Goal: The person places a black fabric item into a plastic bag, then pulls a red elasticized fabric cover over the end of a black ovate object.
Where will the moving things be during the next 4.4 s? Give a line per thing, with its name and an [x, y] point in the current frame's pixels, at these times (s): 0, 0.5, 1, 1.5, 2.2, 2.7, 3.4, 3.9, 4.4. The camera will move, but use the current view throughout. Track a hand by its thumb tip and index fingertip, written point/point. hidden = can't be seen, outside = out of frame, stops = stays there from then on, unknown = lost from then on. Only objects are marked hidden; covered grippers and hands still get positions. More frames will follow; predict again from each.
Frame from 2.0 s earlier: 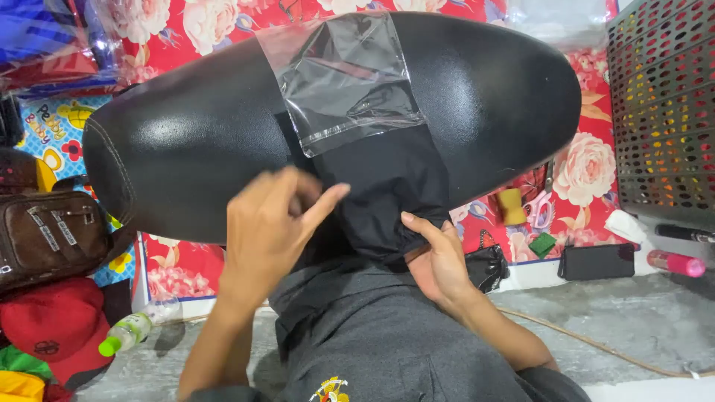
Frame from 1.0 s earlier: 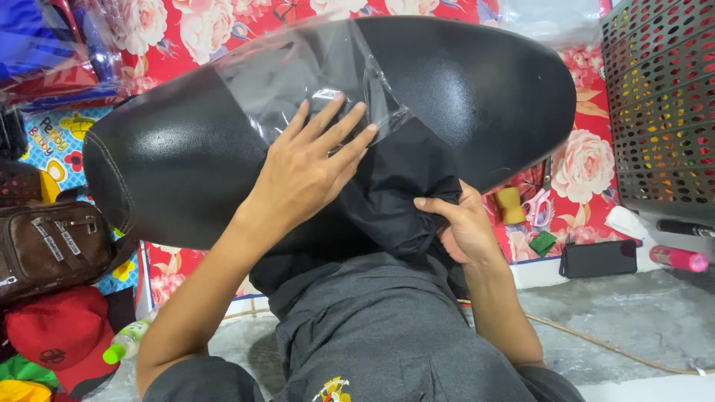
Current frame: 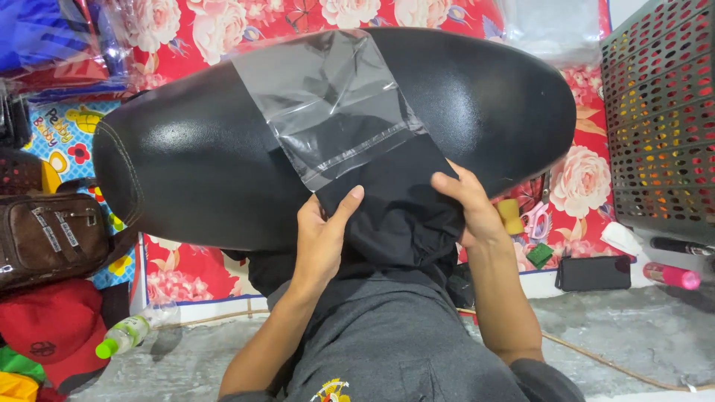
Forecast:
black fabric cover: [385, 190] [384, 190] [407, 198] [409, 199] [425, 206] [429, 210] [422, 201] [405, 189] [391, 165]
clear plastic bag: [330, 106] [349, 98] [379, 103] [394, 102] [374, 104] [372, 102] [372, 98] [376, 106] [356, 103]
left hand: [365, 188]/[358, 180] [323, 176]/[307, 147] [375, 163]/[364, 144] [376, 173]/[371, 183] [416, 202]/[418, 164] [441, 169]/[447, 160] [422, 172]/[428, 161] [408, 243]/[390, 215] [416, 220]/[399, 189]
right hand: [430, 177]/[418, 154] [414, 175]/[411, 149] [438, 191]/[436, 168] [440, 194]/[443, 170] [437, 192]/[449, 148] [437, 185]/[437, 163] [438, 176]/[445, 159] [439, 170]/[452, 155] [463, 223]/[445, 190]

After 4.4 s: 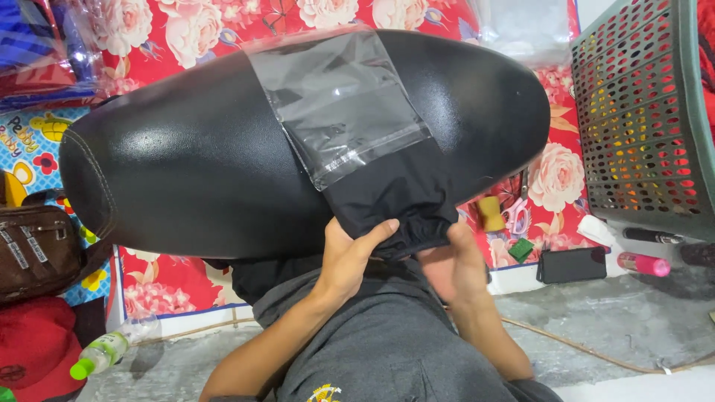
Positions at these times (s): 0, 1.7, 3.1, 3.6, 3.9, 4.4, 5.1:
black fabric cover: [374, 168] [412, 191] [338, 132] [339, 121] [391, 88] [372, 122] [371, 109]
clear plastic bag: [337, 106] [310, 110] [324, 118] [334, 116] [389, 88] [371, 122] [371, 109]
left hand: [401, 222]/[383, 191] [423, 177]/[445, 137] [437, 185]/[451, 143] [440, 181]/[457, 149] [472, 210]/[509, 186] [472, 202]/[504, 175] [477, 165]/[486, 146]
right hand: [448, 223]/[428, 190] [433, 215]/[432, 181] [437, 156]/[430, 154] [441, 145]/[424, 125] [442, 147]/[426, 131] [462, 167]/[446, 153] [447, 147]/[423, 129]

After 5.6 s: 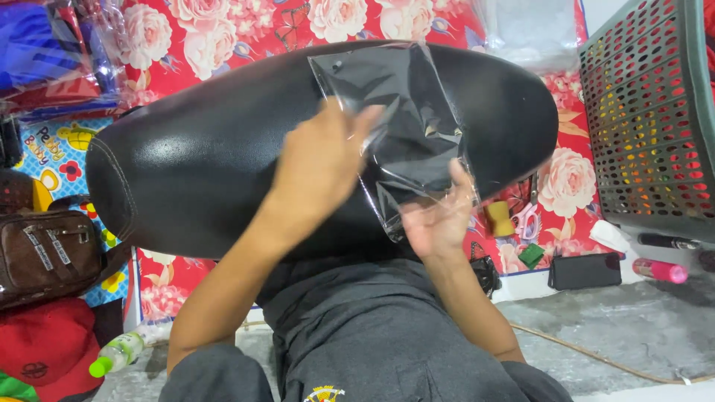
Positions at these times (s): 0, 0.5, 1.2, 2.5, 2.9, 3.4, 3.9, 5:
black fabric cover: [393, 128] [295, 116] outside outside outside [48, 143] [86, 152] hidden
clear plastic bag: [393, 134] [295, 123] outside outside outside [51, 142] [87, 151] hidden
left hand: [383, 111]/[357, 127] [276, 104]/[277, 105] outside outside [8, 121]/outside [72, 137]/[65, 146] [116, 144]/[98, 183] outside
right hand: [454, 157]/[427, 146] [344, 146]/[312, 146] outside outside outside outside outside outside

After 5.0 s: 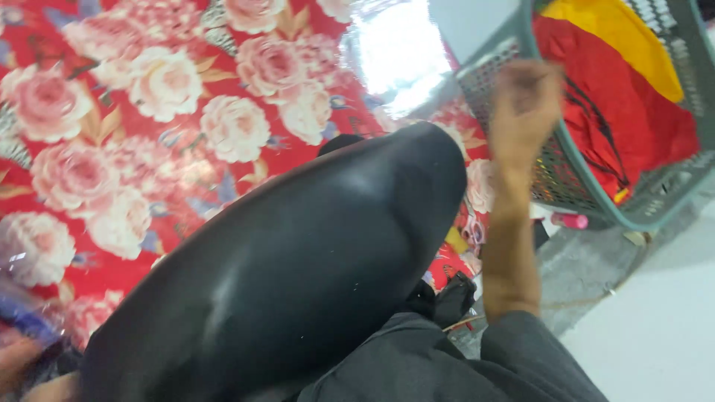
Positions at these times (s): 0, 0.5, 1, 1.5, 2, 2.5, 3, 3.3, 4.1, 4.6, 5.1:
red fabric cover with black elastic trim: [609, 106] [574, 92] [582, 68] [348, 87] [19, 372] [72, 371] [136, 284] [96, 257] outside [89, 291] [164, 214]
left hand: [122, 350]/[78, 307] [305, 240]/[294, 209] [289, 239]/[280, 212] [251, 251]/[144, 221] [42, 287]/[56, 286] [70, 336]/[82, 348] [135, 252]/[146, 254] [30, 234]/[18, 282] outside [179, 247]/[148, 208] [178, 210]/[169, 195]
right hand: [504, 74]/[512, 66] [521, 95]/[540, 87] [626, 42]/[614, 40] [353, 180]/[345, 162] [180, 250]/[159, 244] [192, 262]/[186, 213] [230, 220]/[199, 212] [245, 191]/[246, 184] [253, 224]/[188, 175] [127, 228]/[117, 206] [197, 197]/[187, 187]

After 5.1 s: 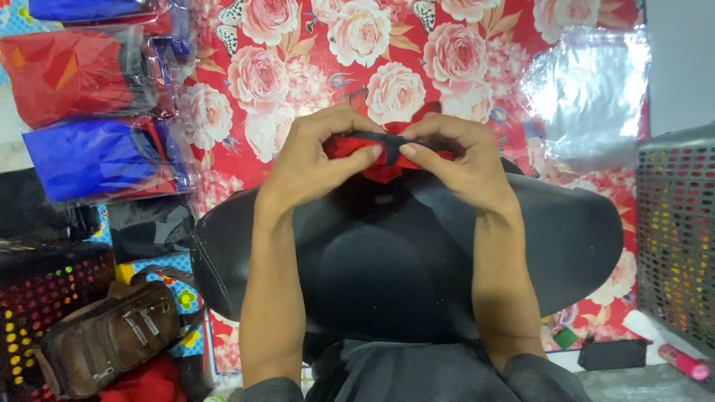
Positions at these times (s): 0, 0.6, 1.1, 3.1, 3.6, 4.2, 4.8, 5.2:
red fabric cover with black elastic trim: [385, 154] [394, 129] [393, 133] [374, 156] [382, 158] [373, 162] [367, 153] [377, 155]
left hand: [383, 153]/[384, 136] [397, 131]/[391, 135] [394, 138]/[393, 156] [382, 125]/[371, 145] [386, 124]/[381, 143] [379, 128]/[371, 147] [373, 129]/[370, 149] [380, 135]/[378, 147]
right hand: [399, 150]/[397, 137] [393, 149]/[396, 143] [407, 167]/[411, 162] unknown

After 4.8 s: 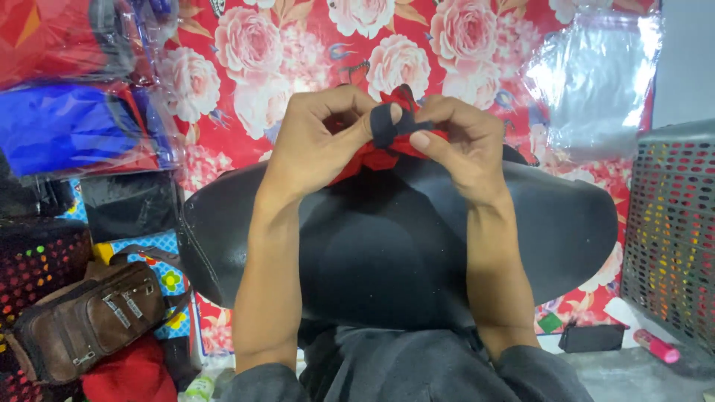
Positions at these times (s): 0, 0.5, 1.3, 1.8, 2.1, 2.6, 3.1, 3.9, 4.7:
red fabric cover with black elastic trim: [382, 136] [392, 139] [394, 135] [396, 135] [406, 119] [386, 113] [358, 95] [405, 90] [401, 140]
left hand: [394, 111]/[387, 133] [400, 117]/[395, 130] [400, 122]/[397, 131] [398, 123]/[404, 127] [399, 141]/[394, 117] [378, 102]/[378, 92] [324, 55]/[321, 54] [311, 72]/[280, 110] [337, 142]/[341, 148]
right hand: [415, 133]/[417, 131] [426, 153]/[421, 139] [417, 146]/[412, 134] [413, 143]/[412, 134] [401, 130]/[401, 119] [410, 140]/[426, 112] [397, 128]/[399, 132] [537, 148]/[520, 166] [465, 142]/[456, 156]

